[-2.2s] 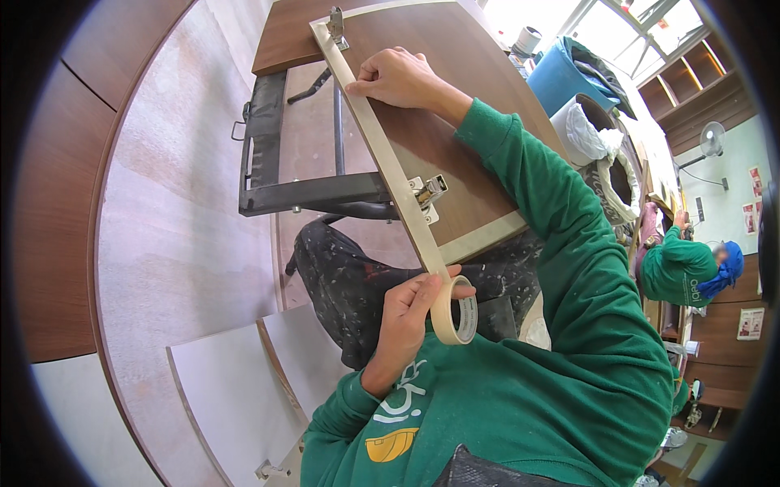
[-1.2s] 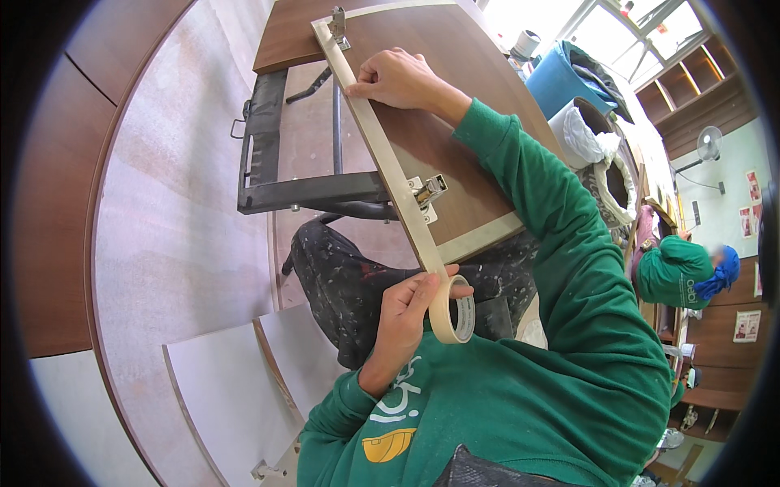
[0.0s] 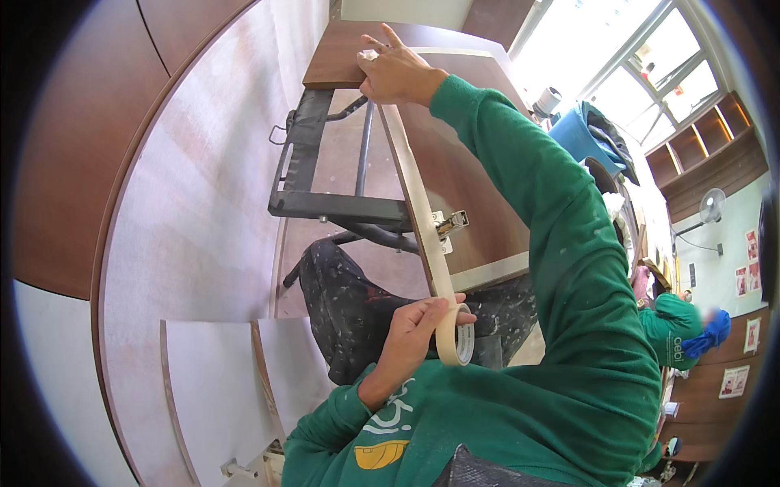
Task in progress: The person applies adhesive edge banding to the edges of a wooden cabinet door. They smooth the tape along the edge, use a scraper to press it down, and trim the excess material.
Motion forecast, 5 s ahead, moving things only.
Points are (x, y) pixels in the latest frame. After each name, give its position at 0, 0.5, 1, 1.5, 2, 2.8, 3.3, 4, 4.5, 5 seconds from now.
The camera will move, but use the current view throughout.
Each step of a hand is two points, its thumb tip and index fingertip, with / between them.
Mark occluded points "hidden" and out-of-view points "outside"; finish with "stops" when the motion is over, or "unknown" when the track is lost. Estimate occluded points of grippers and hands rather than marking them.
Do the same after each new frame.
right hand: (370, 80)/(366, 54) (344, 93)/(350, 72) (339, 80)/(341, 53) (425, 137)/(442, 145) (406, 161)/(417, 159) (403, 161)/(419, 161) (403, 165)/(420, 164) (402, 168)/(422, 166) (406, 161)/(409, 131) (394, 116)/(378, 89)

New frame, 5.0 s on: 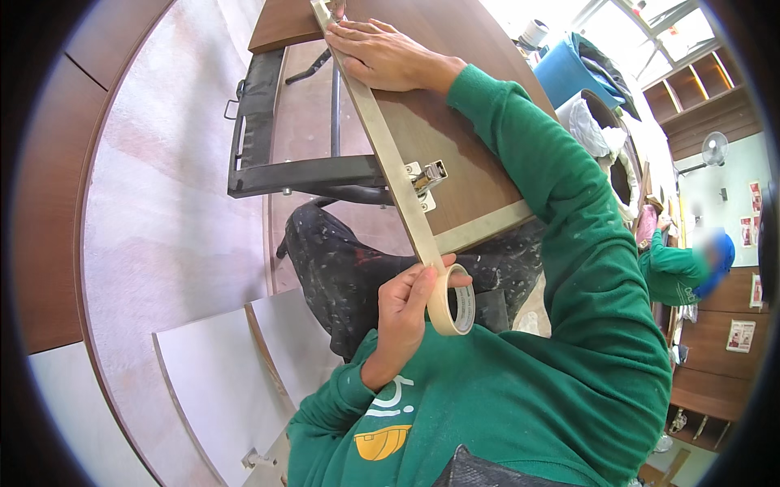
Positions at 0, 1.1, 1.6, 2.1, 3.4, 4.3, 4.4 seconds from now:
roll of beige masking tape: (451, 301) (454, 298) (452, 293) (453, 291) (468, 311) (448, 309) (448, 309)
left hand: (428, 268)/(452, 259) (434, 265)/(454, 254) (435, 261)/(456, 253) (433, 262)/(453, 251) (382, 249)/(393, 243) (339, 159)/(359, 105) (339, 159)/(360, 107)
right hand: (352, 62)/(330, 37) (303, 26)/(306, 15) (302, 16)/(304, 11) (285, 10)/outside (455, 322)/(456, 262) (440, 322)/(436, 254) (440, 322)/(436, 254)

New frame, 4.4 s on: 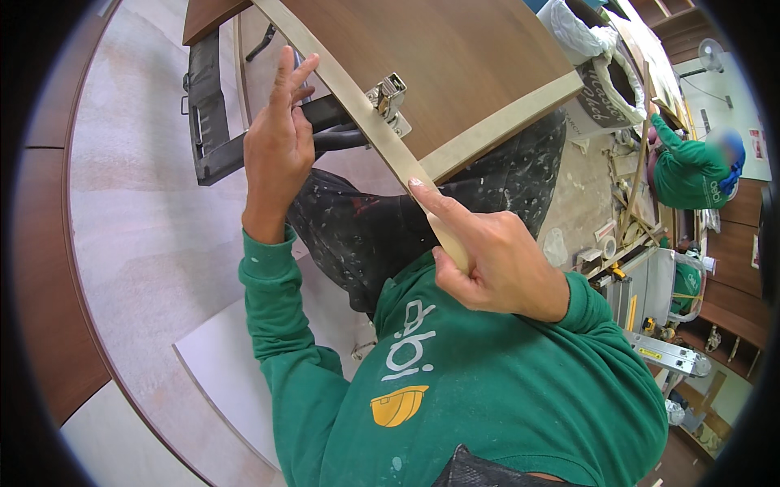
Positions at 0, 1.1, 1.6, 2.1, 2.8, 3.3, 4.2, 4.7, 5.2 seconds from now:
roll of beige masking tape: (451, 243) (453, 247) (458, 251) (458, 259) (454, 256) (451, 254) (447, 252) (441, 248) (446, 246)
left hand: (297, 112)/(299, 52) (329, 81)/(312, 57) (338, 80)/(313, 58) (335, 80)/(312, 55) (338, 80)/(312, 58) (336, 81)/(312, 57) (335, 80)/(314, 56) (389, 155)/(370, 110) (372, 172)/(345, 102)
right hand: (445, 260)/(423, 184) (439, 265)/(430, 193) (448, 237)/(449, 201) (447, 225)/(442, 219) (428, 202)/(449, 218) (429, 202)/(446, 218) (428, 205)/(445, 216) (426, 205)/(438, 213) (431, 202)/(436, 206)

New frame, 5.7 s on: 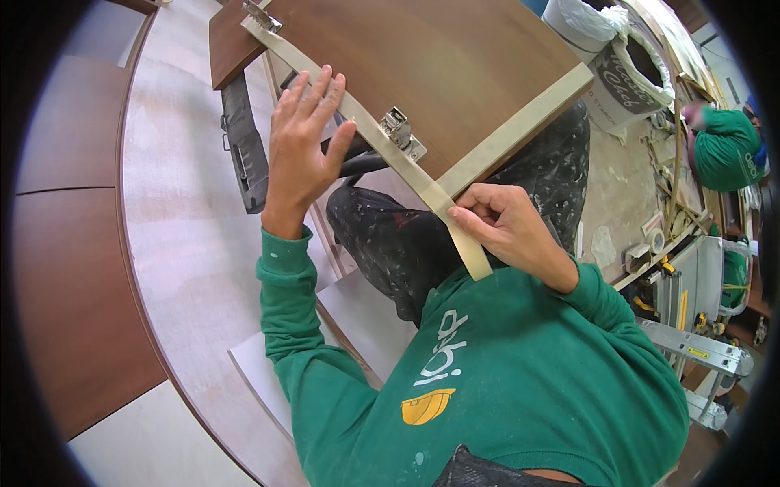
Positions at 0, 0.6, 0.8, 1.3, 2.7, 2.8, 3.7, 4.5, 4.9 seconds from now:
dark mottled metal scraper plate: hidden hidden hidden hidden (554, 243) (573, 218) (575, 212) (449, 220) (418, 187)
left hand: (362, 126)/(348, 79) (369, 161)/(330, 112) (377, 236)/(377, 231) (368, 265)/(362, 266) (457, 229)/(462, 224) (457, 229)/(463, 226) (458, 223)/(462, 216) (431, 243)/(411, 171) (387, 203)/(369, 171)
right hand: (457, 213)/(463, 218) (458, 213)/(462, 220) (457, 217)/(460, 224) (460, 222)/(458, 225) (567, 247)/(564, 230) (583, 226)/(580, 206) (593, 185)/(542, 181) (460, 216)/(459, 190) (490, 213)/(489, 183)

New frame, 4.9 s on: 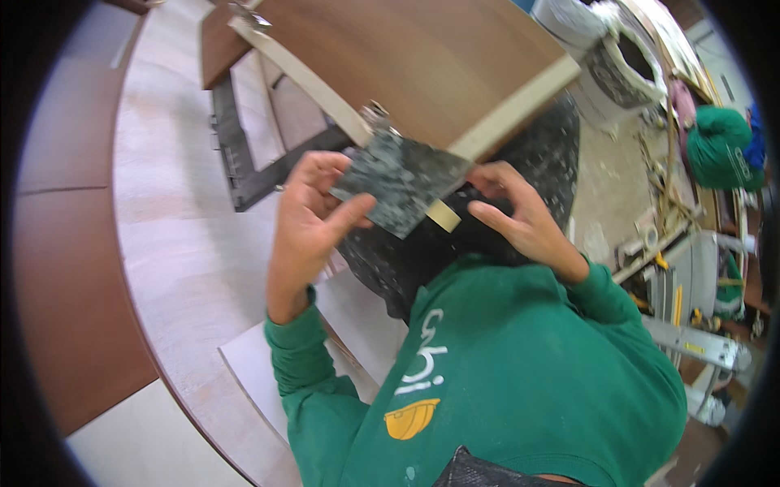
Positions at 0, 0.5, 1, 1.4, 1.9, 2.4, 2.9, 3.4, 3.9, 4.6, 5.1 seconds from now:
roll of beige masking tape: (444, 217) (443, 232) (446, 240) (456, 239) stops
dark mottled metal scraper plate: (400, 181) (399, 173) (384, 165) (394, 158) (392, 165) (398, 163) stops
left hand: (369, 198)/(351, 166) (368, 180)/(350, 148) (342, 176)/(324, 155) (378, 168)/(329, 148) (406, 174)/(370, 160) (406, 178)/(384, 157) stops
right hand: (475, 207)/(474, 176) (438, 237)/(438, 207) (441, 231)/(438, 215) (436, 222)/(435, 214) (428, 214)/(441, 219) stops

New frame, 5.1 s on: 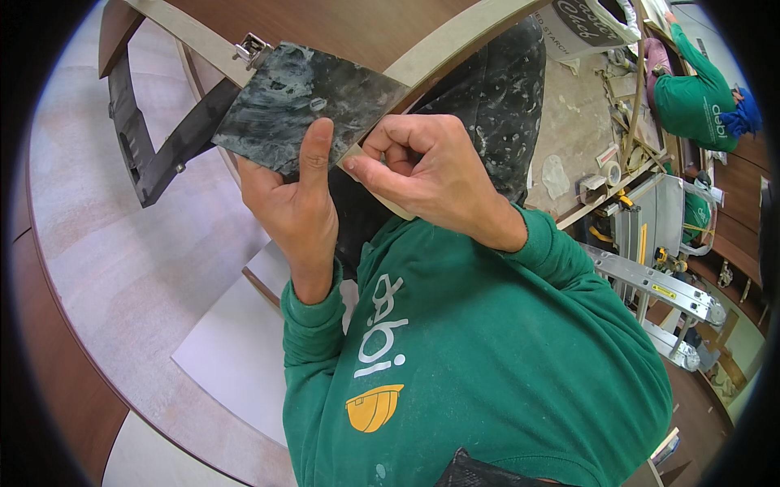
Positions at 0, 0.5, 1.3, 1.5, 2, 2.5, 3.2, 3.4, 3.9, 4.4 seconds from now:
roll of beige masking tape: (395, 203) (398, 204) (385, 215) (376, 223) (389, 251) (491, 187) (492, 197) stops
dark mottled metal scraper plate: (309, 107) (310, 107) (312, 105) (311, 105) (307, 109) (230, 225) (313, 233) (344, 232) (499, 100) (494, 100)
right hand: (361, 169)/(378, 168) (360, 169)/(377, 168) (355, 166)/(378, 167) (352, 177)/(376, 178) (407, 295)/(408, 269) (469, 218)/(466, 195) (465, 230)/(457, 181) (470, 247)/(465, 176) (528, 125)/(528, 99) (526, 122)/(521, 95)

